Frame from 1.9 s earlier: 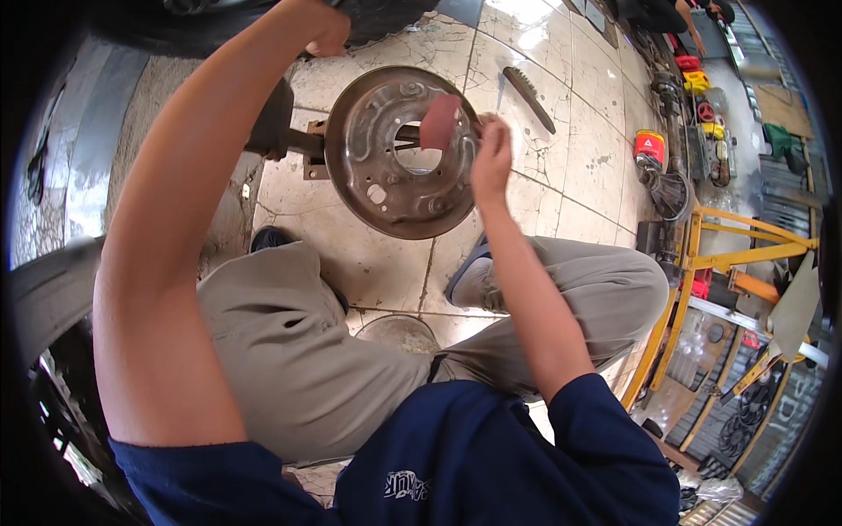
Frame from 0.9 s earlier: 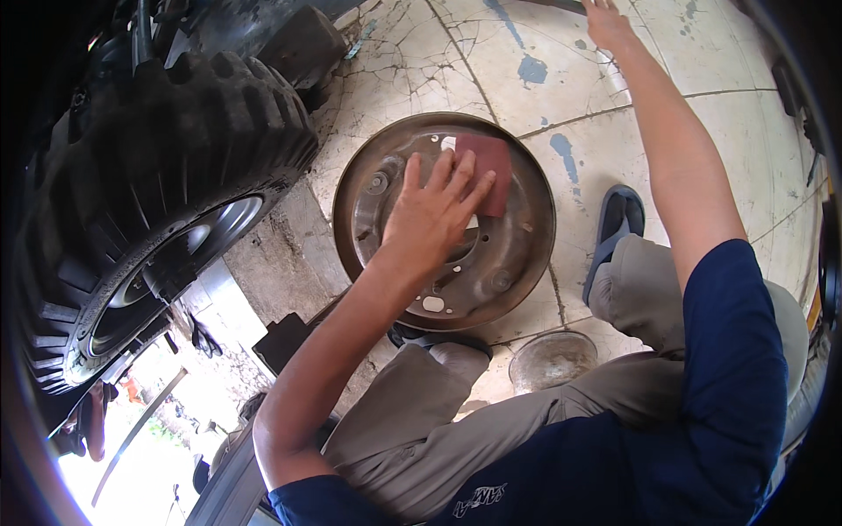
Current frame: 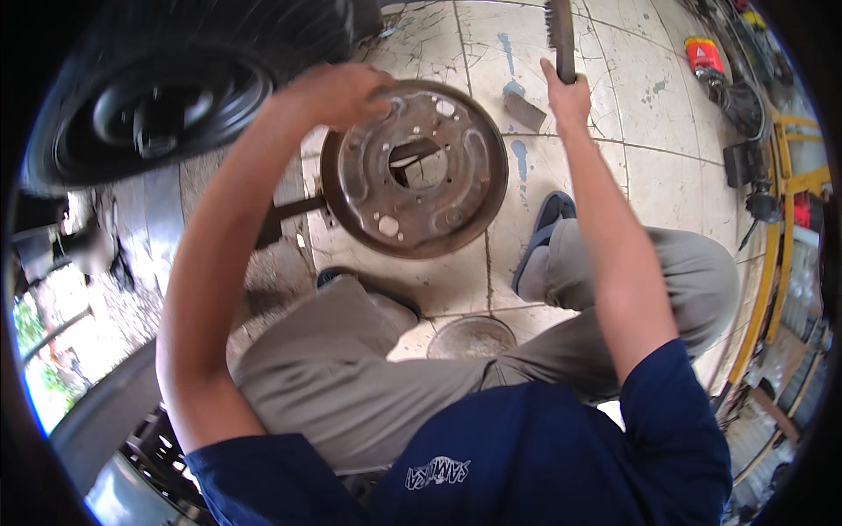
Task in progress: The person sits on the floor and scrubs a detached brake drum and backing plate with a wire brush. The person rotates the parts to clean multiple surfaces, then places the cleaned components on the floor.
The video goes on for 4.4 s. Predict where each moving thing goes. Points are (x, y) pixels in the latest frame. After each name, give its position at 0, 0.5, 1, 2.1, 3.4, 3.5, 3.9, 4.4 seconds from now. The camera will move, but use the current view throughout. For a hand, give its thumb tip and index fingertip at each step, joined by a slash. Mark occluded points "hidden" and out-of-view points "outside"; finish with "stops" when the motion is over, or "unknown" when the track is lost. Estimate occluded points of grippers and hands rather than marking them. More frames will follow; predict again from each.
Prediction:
wire brush: (562, 37) (404, 180) (412, 167) (397, 186) (408, 176) (429, 140) (402, 182) (383, 169)
left hand: (388, 109)/(387, 83) (263, 107)/(257, 86) (266, 122)/(260, 101) (270, 127)/(264, 111) stops
right hand: (540, 62)/(560, 80) (455, 198)/(456, 156) (463, 195)/(456, 153) (468, 194)/(456, 152) (472, 187)/(461, 147) (478, 170)/(477, 129) (465, 191)/(461, 155) (435, 182)/(422, 142)

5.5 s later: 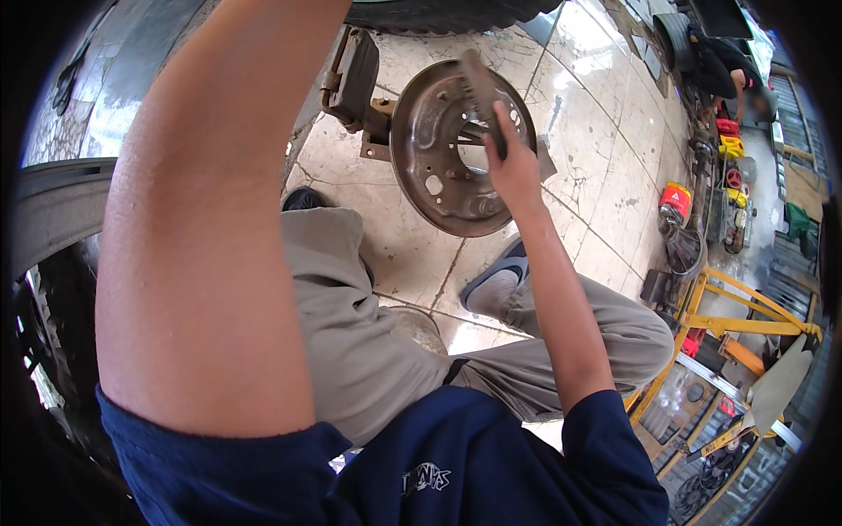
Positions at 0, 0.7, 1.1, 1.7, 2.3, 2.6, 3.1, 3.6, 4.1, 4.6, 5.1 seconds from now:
wire brush: (487, 103) (467, 101) (466, 101) (526, 125) (576, 214) (584, 218) (576, 218) (587, 227) (553, 209) (470, 187) (467, 197)
left hand: (374, 17)/(357, 9) (371, 14)/(352, 9) (376, 11)/(356, 7) (426, 11)/(400, 4) (624, 174)/(589, 151) (615, 190)/(594, 156) (591, 151)/(592, 134) (620, 162)/(627, 151) (563, 123)/(579, 114) (405, 69)/(405, 47) (396, 87)/(398, 59)
right hand: (482, 139)/(495, 102) (471, 138)/(483, 99) (468, 136)/(484, 99) (525, 156)/(528, 129) (590, 253)/(549, 254) (596, 261)/(554, 243) (588, 261)/(551, 295) (589, 265)/(571, 299) (561, 245)/(536, 243) (461, 239)/(486, 200) (453, 248)/(481, 211)

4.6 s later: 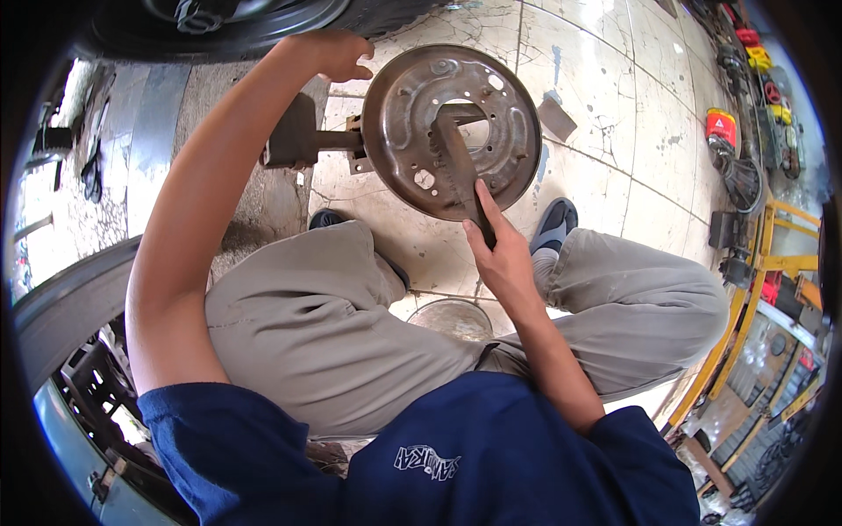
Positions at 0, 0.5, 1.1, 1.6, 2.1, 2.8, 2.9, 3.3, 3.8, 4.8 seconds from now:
wire brush: (462, 171) (466, 181) (472, 186) (492, 189) (435, 197) (395, 146) (395, 158) (399, 173) (404, 176) (398, 152)
left hand: (367, 79)/(365, 57) (368, 97)/(365, 69) (369, 110)/(393, 73) (363, 109)/(391, 81) (375, 89)/(388, 70) (340, 72)/(347, 51) (342, 72)/(347, 54) (340, 74)/(350, 52) (348, 77)/(353, 60) (347, 86)/(350, 75)
right hand: (467, 225)/(483, 180) (466, 235)/(483, 192) (469, 239)/(497, 193) (477, 247)/(508, 206) (449, 248)/(460, 201) (402, 194)/(419, 149) (402, 204)/(417, 156) (407, 222)/(423, 174) (412, 223)/(427, 175) (410, 196)/(424, 149)

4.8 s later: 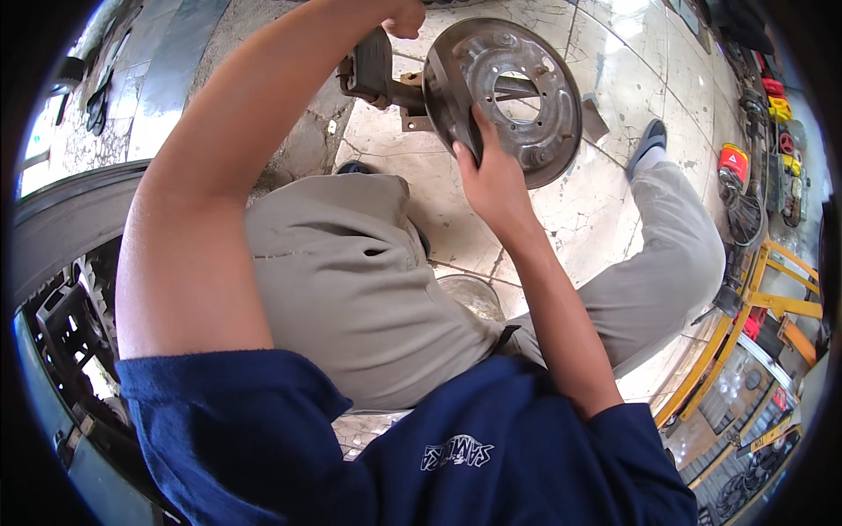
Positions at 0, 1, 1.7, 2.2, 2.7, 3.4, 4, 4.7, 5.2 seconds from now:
wire brush: (455, 108) (465, 145) (450, 116) (450, 106) (450, 103) (456, 129) (460, 125) (458, 149) (495, 113)
round metal brake backing plate: (504, 103) (504, 103) (504, 103) (504, 103) (504, 103) (504, 103) (504, 103) (504, 103) (488, 90)
left hand: (399, 40)/(401, 31) (361, 45)/(384, 48) (351, 52)/(356, 62) (359, 52)/(379, 56) (360, 47)/(378, 55) (355, 54)/(371, 64) (377, 26)/(379, 22) (367, 15)/(371, 21) (377, 102)/(398, 82)
right hand: (460, 153)/(480, 111) (471, 196)/(490, 146) (462, 158)/(476, 111) (460, 153)/(474, 109) (462, 148)/(476, 105) (467, 179)/(481, 134) (467, 180)/(483, 138) (485, 172)/(491, 133) (522, 121)/(517, 92)

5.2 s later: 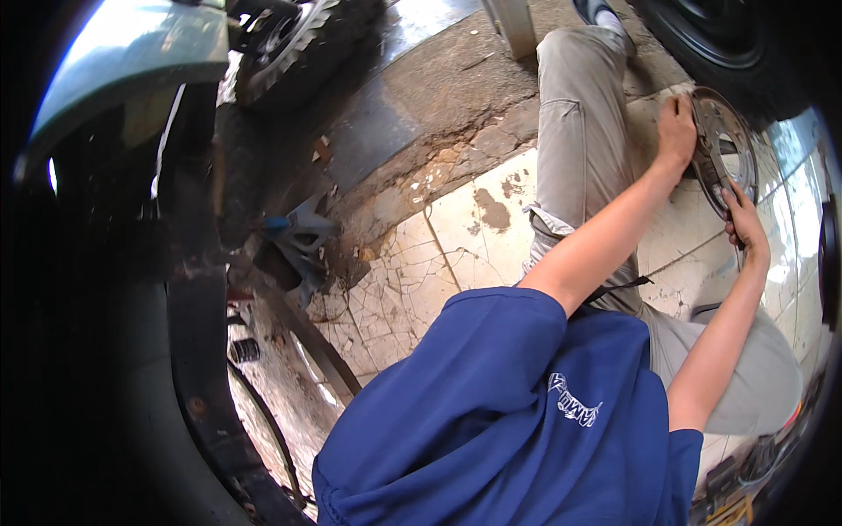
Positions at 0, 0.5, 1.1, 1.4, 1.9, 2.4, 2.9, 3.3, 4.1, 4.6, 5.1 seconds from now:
wire brush: (710, 178) (705, 171) (689, 155) (674, 154) (681, 150) (688, 157) (693, 177) (695, 175) (694, 165) stops
round metal brake backing plate: (722, 151) (716, 147) (725, 157) (719, 172) (722, 159) (723, 154) (720, 153) (720, 148) (721, 144) (728, 151) (719, 149)
rusty metal stand with block end: hidden hidden (674, 158) (668, 170) (676, 154) (675, 159) (682, 161) (688, 167) (690, 161) (688, 156) (689, 173)
left hand: (680, 93)/(688, 100) (688, 165)/(688, 145) (658, 149)/(662, 148) (662, 127)/(664, 135) (665, 128)/(671, 139) (648, 116)/(665, 136) (660, 120)/(676, 146) (668, 124)/(683, 154) (664, 116)/(682, 153) (652, 104)/(672, 143) (653, 117)/(675, 148)
right hand: (724, 191)/(727, 179) (716, 201)/(717, 181) (682, 190)/(689, 178) (665, 179)/(674, 166) (674, 179)/(683, 159) (680, 188)/(693, 174) (685, 209)/(702, 190) (690, 209)/(705, 186) (689, 205)/(705, 176) (679, 200)/(699, 179) (681, 211)/(699, 186)

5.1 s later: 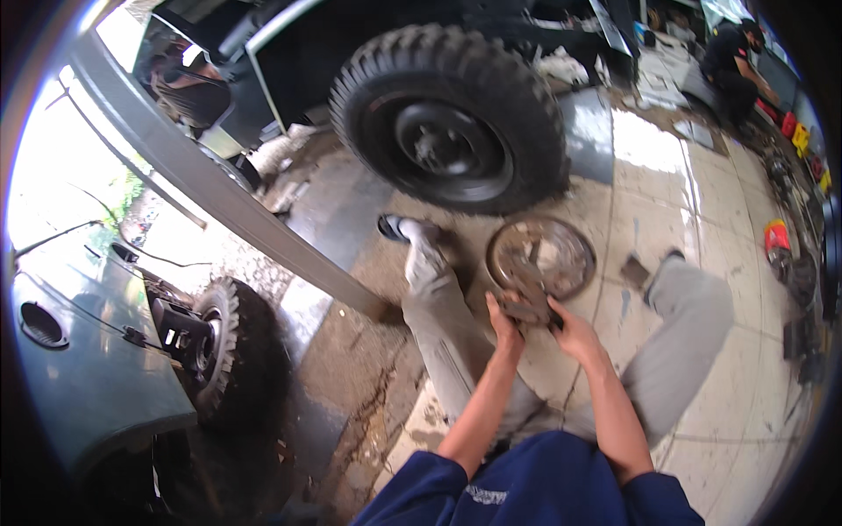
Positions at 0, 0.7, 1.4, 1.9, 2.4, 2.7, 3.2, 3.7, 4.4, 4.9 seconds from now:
wire brush: (531, 289) (546, 299) (554, 300) (555, 298) (558, 297) (555, 297) (561, 277) (564, 267) (538, 276) (554, 268)
rusty metal stand with block end: (524, 312) (544, 320) stops
left hand: (484, 292)/(513, 296) (511, 292)/(525, 304) (492, 242)/(496, 259) (487, 248)/(497, 259) (485, 248)/(497, 256) (477, 262)/(491, 268) (473, 261)/(492, 263) (480, 268)/(496, 269) (464, 275)/(488, 268) (453, 261)/(479, 257)
right hand: (552, 327)/(550, 297) (565, 319)/(558, 294) (571, 314)/(566, 294) (570, 312)/(559, 289) (579, 307)/(570, 287) (571, 308)/(565, 285) (574, 299)/(574, 272) (575, 296)/(576, 270) (561, 298)/(566, 276) (567, 289)/(580, 276)

